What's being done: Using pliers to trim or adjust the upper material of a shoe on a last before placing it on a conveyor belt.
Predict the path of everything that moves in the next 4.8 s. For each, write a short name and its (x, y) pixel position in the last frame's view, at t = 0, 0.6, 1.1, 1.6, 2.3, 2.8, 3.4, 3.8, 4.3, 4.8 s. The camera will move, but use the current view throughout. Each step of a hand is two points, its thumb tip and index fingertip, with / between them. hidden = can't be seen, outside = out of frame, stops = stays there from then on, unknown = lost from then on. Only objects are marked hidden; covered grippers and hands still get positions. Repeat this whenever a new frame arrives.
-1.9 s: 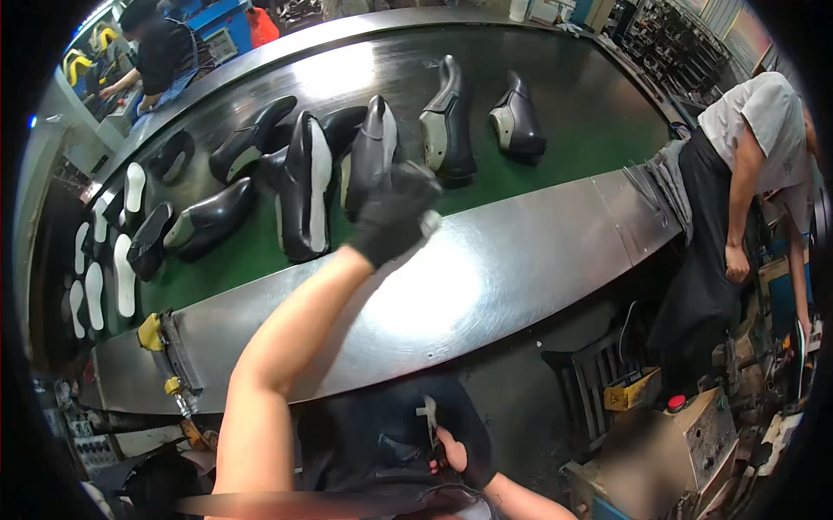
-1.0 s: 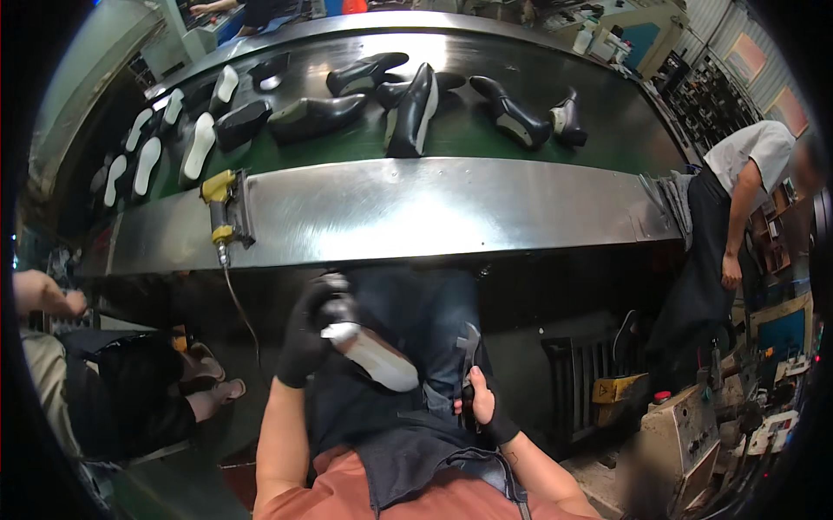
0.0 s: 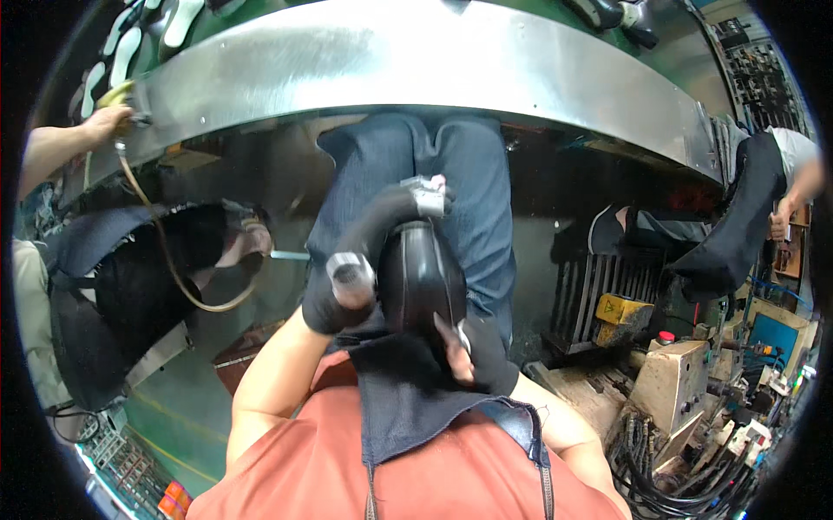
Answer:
metal lasting pliers: (449, 338) (464, 315) (486, 197) (460, 210) (448, 284) (427, 325) (453, 276) (521, 282) (428, 255) (401, 340)
black shoe on a last: (422, 279) (417, 260) (441, 218) (445, 219) (438, 235) (451, 216) (442, 226) (424, 221) (437, 210) (430, 196)
left hand: (395, 264)/(436, 213) (372, 225)/(403, 210) (444, 242)/(404, 193) (426, 190)/(414, 175) (411, 298)/(389, 257) (433, 293)/(397, 239) (425, 303)/(386, 242) (413, 228)/(374, 180) (429, 264)/(406, 212) (438, 226)/(380, 183)
right hand: (440, 342)/(432, 320) (458, 346)/(463, 338) (499, 221)/(494, 235) (482, 234)/(497, 228) (468, 305)/(469, 308) (450, 335)/(459, 317) (470, 302)/(475, 306) (515, 315)/(516, 328) (467, 266)/(492, 255) (433, 342)/(451, 326)

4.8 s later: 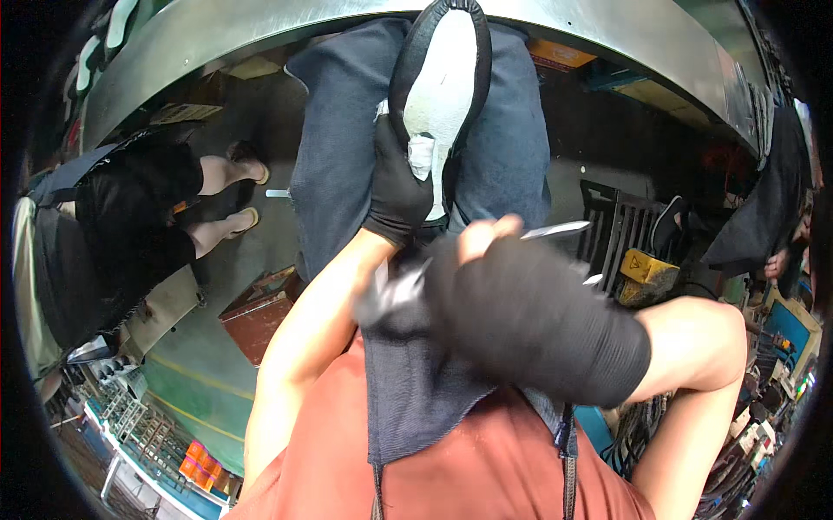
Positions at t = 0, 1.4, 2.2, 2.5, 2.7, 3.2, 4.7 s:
metal lasting pliers: (404, 289) (421, 262) (506, 174) (513, 159) (505, 155) (497, 158) (490, 160)
black shoe on a last: (440, 104) (454, 117) outside hidden hidden hidden hidden
left hand: (453, 151)/(382, 102) (459, 201)/(463, 174) outside outside outside outside outside
right hand: (443, 291)/(466, 272) (489, 227)/(512, 203) (513, 180)/(498, 203) (526, 163)/(506, 186) (520, 163)/(499, 190) (514, 164)/(495, 193) (505, 166)/(485, 207)

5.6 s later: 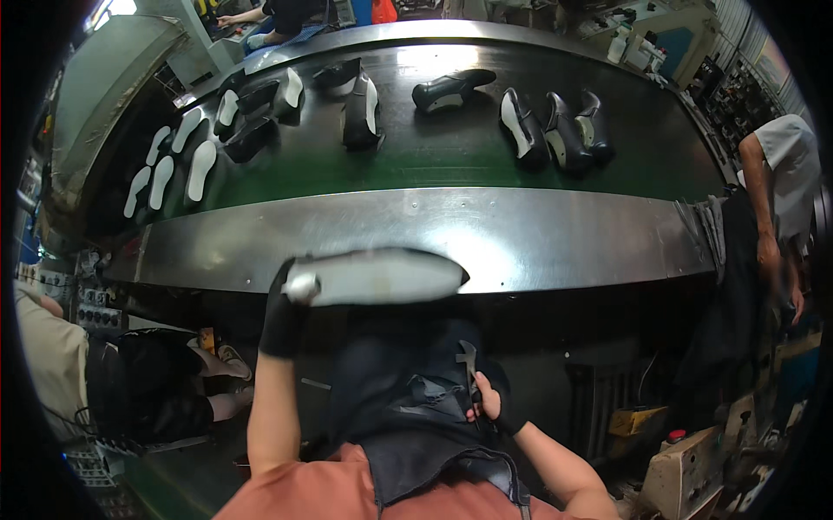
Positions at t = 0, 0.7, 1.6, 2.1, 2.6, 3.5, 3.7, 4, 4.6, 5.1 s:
metal lasting pliers: (470, 372) (420, 411) (432, 435) (438, 448) (464, 374) (452, 392) (459, 421) (468, 422) (471, 414) (458, 404)
black shoe on a last: (377, 277) (415, 399) (419, 462) (418, 387) (440, 379) (443, 386) (439, 386) (448, 375) (422, 397) (443, 363)
left hand: (309, 282)/(301, 255) (374, 354)/(425, 360) (421, 482)/(401, 422) (397, 388)/(401, 361) (431, 395)/(415, 367) (440, 398)/(406, 359) (406, 429)/(401, 407) (424, 408)/(418, 393) (393, 439)/(372, 391) (435, 417)/(396, 377)
right hand: (478, 373)/(463, 401) (434, 430)/(420, 443) (447, 514)/(452, 493) (435, 437)/(437, 446) (475, 389)/(478, 402) (459, 418)/(473, 412) (470, 436)/(477, 442) (481, 439)/(490, 448) (476, 434)/(485, 437) (470, 421)/(481, 424)

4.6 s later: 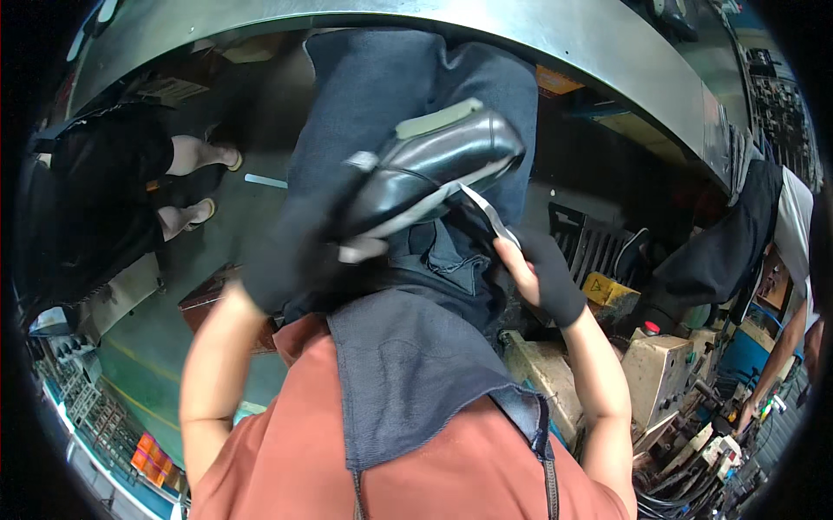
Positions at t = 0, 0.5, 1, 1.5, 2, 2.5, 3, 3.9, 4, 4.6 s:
metal lasting pliers: (489, 217) (482, 195) (466, 184) (475, 159) (485, 183) (405, 281) (489, 205) (462, 169) (462, 169) (459, 147)
black shoe on a last: (429, 175) (457, 139) (438, 116) (438, 134) (444, 139) (448, 138) (446, 86) outside stops
left hand: (377, 240)/(356, 153) (437, 213)/(388, 145) (421, 171)/(391, 131) (388, 100)/(439, 118) (435, 150)/(414, 110) (439, 207)/(440, 166) (439, 106)/(435, 85) outside outside outside
right hand: (495, 248)/(501, 257) (502, 223)/(506, 235) (500, 207)/(523, 197) (503, 188)/(512, 204) (513, 224)/(534, 217) (460, 256)/(481, 227) (486, 223)/(459, 243) (466, 166)/(451, 161) (463, 168)/(448, 163) (469, 164)/(453, 163)

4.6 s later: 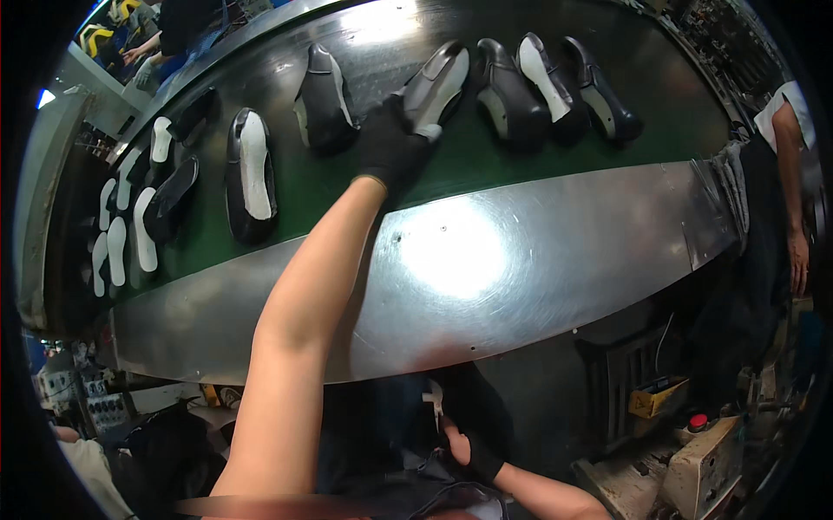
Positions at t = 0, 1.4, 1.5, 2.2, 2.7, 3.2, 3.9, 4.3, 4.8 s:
metal lasting pliers: (436, 406) (389, 498) (398, 492) outside (432, 446) (425, 454) (419, 478) (452, 478) (504, 503)
black shoe on a last: (431, 94) (380, 486) (380, 493) (407, 512) (414, 451) (412, 442) (413, 451) (428, 436) (338, 506)
left hand: (431, 134)/(401, 103) (313, 470)/(372, 454) (315, 484)/(378, 466) (345, 497)/(387, 472) (394, 464)/(377, 428) (397, 465)/(372, 433) (412, 489)/(373, 456) (411, 473)/(398, 451) outside/(298, 473)
right hand: (445, 421)/(436, 417) (408, 511)/(388, 515) (405, 510)/(408, 516) outside (449, 461)/(448, 463) (444, 468)/(466, 451) (436, 493)/(446, 484) (467, 497)/(483, 501) outside/(522, 519)

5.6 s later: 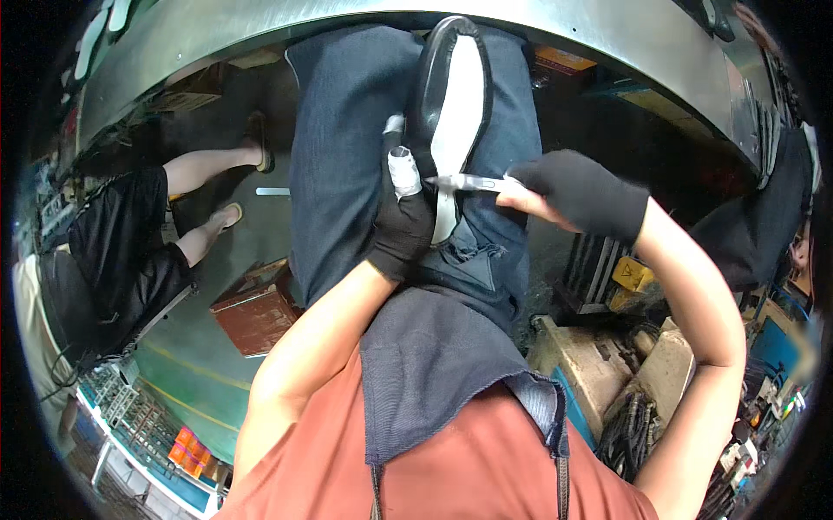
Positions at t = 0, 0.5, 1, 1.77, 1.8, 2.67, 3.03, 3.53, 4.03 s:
metal lasting pliers: (469, 183) (415, 262) (463, 146) (520, 166) (508, 157) (518, 173) (515, 110) (504, 118) (526, 148)
black shoe on a last: (449, 123) (435, 126) (450, 126) (452, 135) (452, 138) outside outside stops
left hand: (407, 153)/(432, 148) (407, 157)/(412, 128) (419, 124)/(426, 117) (432, 125)/(425, 115) (437, 135)/(431, 119) outside outside outside outside
right hand: (507, 202)/(528, 204) (453, 253)/(470, 235) (497, 177)/(520, 176) (545, 205)/(554, 219) (535, 204)/(546, 218) (512, 191)/(499, 210) (522, 116)/(513, 123) (512, 121)/(489, 139) (522, 173)/(512, 187)

